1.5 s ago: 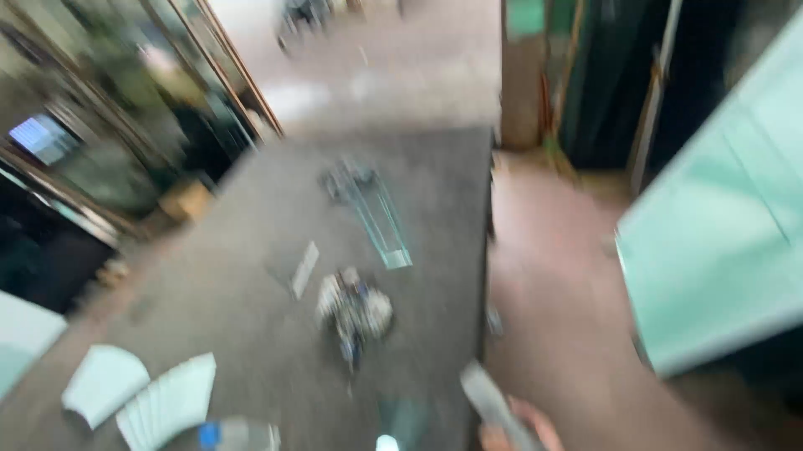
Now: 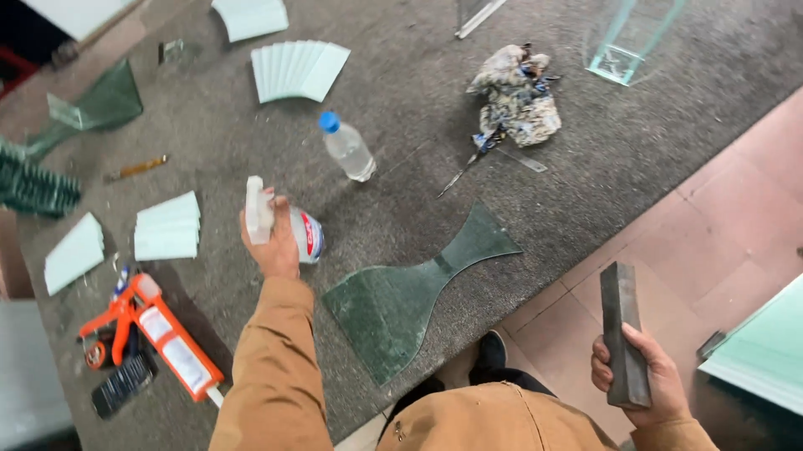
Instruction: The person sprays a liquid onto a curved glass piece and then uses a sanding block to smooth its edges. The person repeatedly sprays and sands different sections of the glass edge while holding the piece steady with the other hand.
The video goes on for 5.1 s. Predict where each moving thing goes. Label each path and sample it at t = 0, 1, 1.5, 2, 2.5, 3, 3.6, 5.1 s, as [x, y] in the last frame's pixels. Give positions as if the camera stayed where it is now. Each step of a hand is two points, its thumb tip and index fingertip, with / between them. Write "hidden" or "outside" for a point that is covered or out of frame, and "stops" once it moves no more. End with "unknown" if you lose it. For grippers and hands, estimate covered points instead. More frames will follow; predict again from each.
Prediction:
grey sanding block: [624, 335] [537, 316] [462, 309] [457, 301] [444, 281] [448, 290] [488, 244] [507, 249]
curved vase-shaped glass piece: [414, 291] [417, 289] [415, 293] [422, 291] [415, 284] [416, 280] [422, 278] [427, 280]
left hand: [279, 196]/[271, 193] [371, 299]/[363, 293] [369, 306]/[367, 301] [389, 304]/[388, 295] [380, 290]/[379, 269] [378, 286]/[378, 265] [378, 285]/[379, 264] [385, 288]/[371, 281]
right hand: [625, 327]/[615, 332] [527, 320]/[542, 268] [453, 323]/[464, 268] [446, 323]/[460, 271] [428, 294]/[452, 251] [433, 306]/[456, 265] [475, 262]/[492, 222] [498, 274]/[514, 229]

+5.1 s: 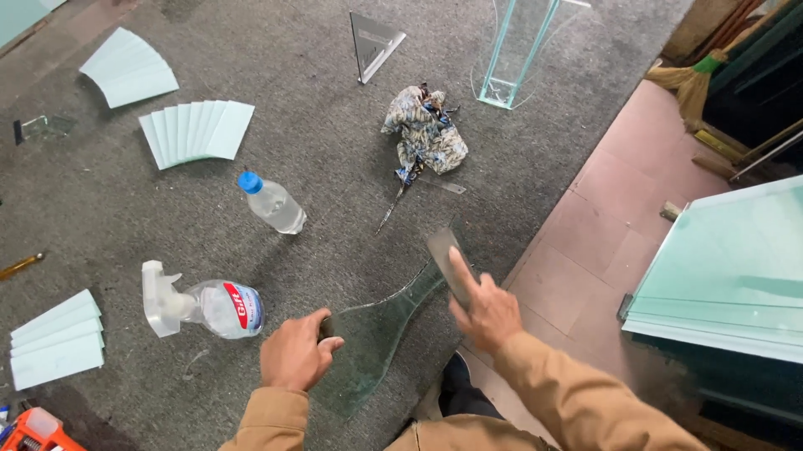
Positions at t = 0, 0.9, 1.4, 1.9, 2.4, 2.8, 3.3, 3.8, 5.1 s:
grey sanding block: [453, 269] [462, 270] [470, 266] [501, 236] [505, 249] [506, 251] [502, 232] [489, 279] [456, 356]
curved vase-shaped glass piece: [386, 319] [385, 317] [388, 319] [398, 318] [405, 319] [407, 315] [409, 317] [412, 326] [418, 349]
left hand: [344, 340]/[328, 336] [335, 336]/[331, 321] [342, 341]/[337, 329] [354, 345]/[336, 350] [360, 347]/[345, 354] [352, 352]/[344, 361] [356, 351]/[348, 359] [360, 366]/[359, 378] [385, 378]/[394, 380]
right hand: [450, 295]/[455, 250] [462, 296]/[457, 252] [472, 292]/[468, 248] [494, 246]/[501, 202] [496, 257]/[499, 216] [498, 261]/[501, 219] [489, 242]/[493, 203] [493, 309]/[483, 256] [448, 376]/[451, 318]

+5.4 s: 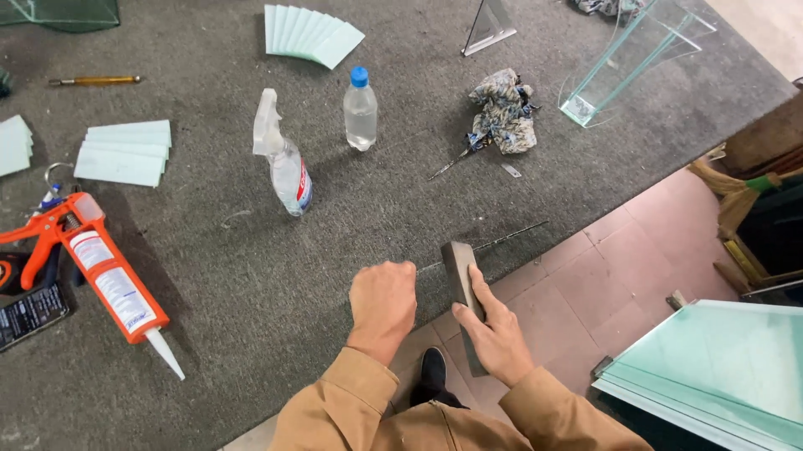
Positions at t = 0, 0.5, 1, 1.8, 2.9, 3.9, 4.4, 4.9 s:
grey sanding block: [467, 301] [468, 273] [462, 255] [455, 257] [489, 266] [512, 234] [522, 218] [513, 229]
curved vase-shaped glass piece: [433, 269] [433, 256] [428, 253] [427, 253] [436, 252] stops
left hand: [395, 285]/[402, 291] [390, 265]/[396, 275] [393, 271]/[388, 267] [395, 275]/[389, 259] [393, 274]/[389, 268] [390, 275]/[390, 271] [381, 263]/[389, 262] [385, 255]/[384, 259]
right hand: [456, 305]/[469, 264] [461, 282]/[474, 243] [449, 264]/[467, 228] [447, 263]/[462, 228] [482, 280]/[492, 241] [504, 251]/[514, 210] [511, 242]/[524, 198] [502, 250]/[517, 209]

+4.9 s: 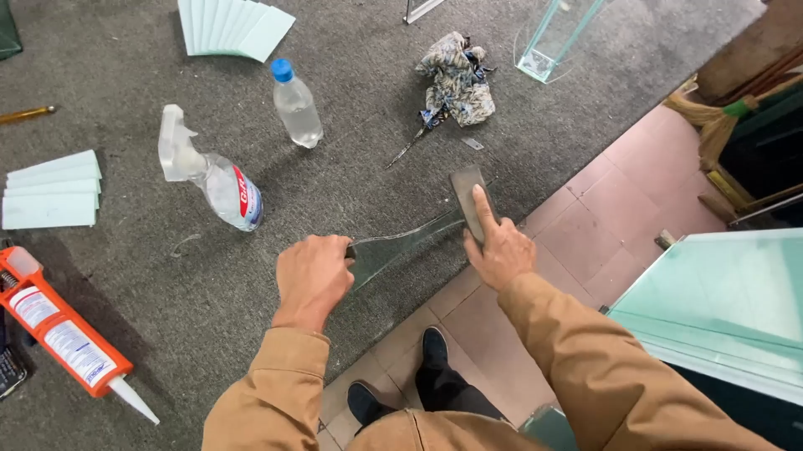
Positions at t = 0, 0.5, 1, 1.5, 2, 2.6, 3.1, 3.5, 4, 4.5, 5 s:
grey sanding block: [476, 210] [469, 209] [473, 210] [469, 227] [458, 243] [454, 230] [459, 225] [451, 259] [461, 288] [446, 262] [445, 247]
curved vase-shaped glass piece: [395, 247] [397, 249] [396, 246] [396, 249] [395, 250] [396, 250] [399, 250] [404, 259] [406, 295] [412, 281] [401, 262]
left hand: [342, 263]/[343, 267] [346, 260]/[340, 275] [348, 266]/[344, 265] [342, 262]/[345, 274] [339, 260]/[347, 275] [350, 270]/[347, 272] [348, 271]/[348, 277] [350, 291]/[361, 289] [397, 347]/[388, 321] [361, 312]/[369, 315] [341, 292]/[351, 295]
right hand: [468, 235]/[477, 189] [458, 234]/[470, 189] [466, 240]/[472, 191] [462, 254]/[472, 204] [449, 271]/[462, 221] [450, 258]/[456, 212] [453, 254]/[455, 205] [443, 288]/[450, 235] [457, 318]/[460, 265] [437, 294]/[446, 238] [446, 281]/[445, 230]

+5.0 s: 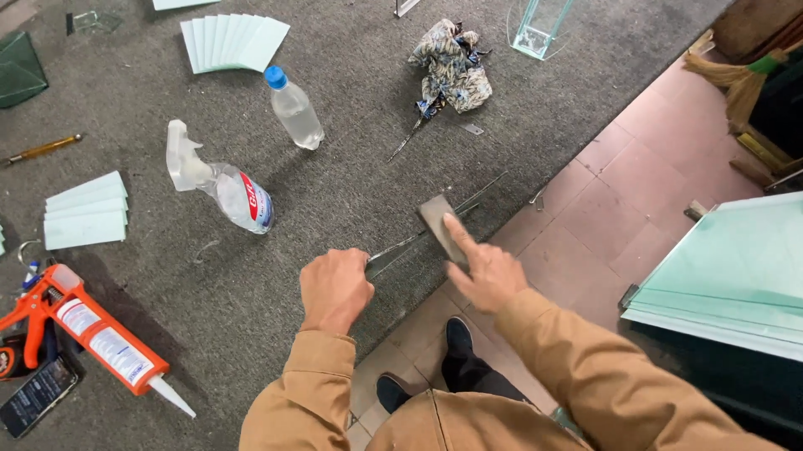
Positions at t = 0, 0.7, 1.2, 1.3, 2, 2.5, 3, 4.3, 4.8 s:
grey sanding block: [447, 233] [494, 191] [484, 194] [446, 228] [475, 205] [458, 230] [461, 218] [465, 211] [464, 199]
left hand: [348, 284]/[359, 286] [350, 266]/[352, 282] [351, 264]/[351, 280] [350, 263]/[351, 280] [350, 264]/[353, 278] [352, 263]/[353, 276] [348, 266]/[352, 276] [373, 270]/[364, 260] [376, 270]/[365, 258]
right hand: [450, 267]/[446, 217] [499, 224]/[492, 172] [476, 228]/[482, 177] [444, 261]/[444, 212] [472, 240]/[471, 187] [454, 267]/[455, 213] [459, 249]/[459, 200] [458, 237]/[464, 191] [456, 222]/[463, 175]

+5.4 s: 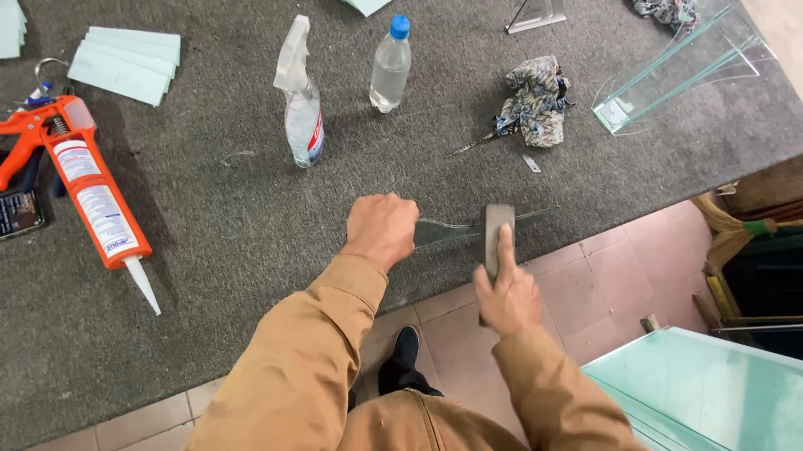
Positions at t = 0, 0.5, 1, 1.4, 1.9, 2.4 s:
grey sanding block: [498, 251] [505, 256] [510, 243] [510, 240] [502, 229] [515, 218]
curved vase-shaped glass piece: [445, 233] [449, 232] [439, 230] [435, 229] [427, 226] [422, 224]
left hand: [405, 245]/[399, 234] [402, 243]/[395, 234] [388, 225]/[383, 232] [389, 223]/[387, 224] [383, 214]/[385, 214] [380, 216]/[379, 212]
right hand: [484, 265]/[504, 227] [486, 279]/[514, 238] [491, 269]/[517, 228] [489, 262]/[523, 229] [481, 254]/[515, 223] [497, 241]/[526, 208]

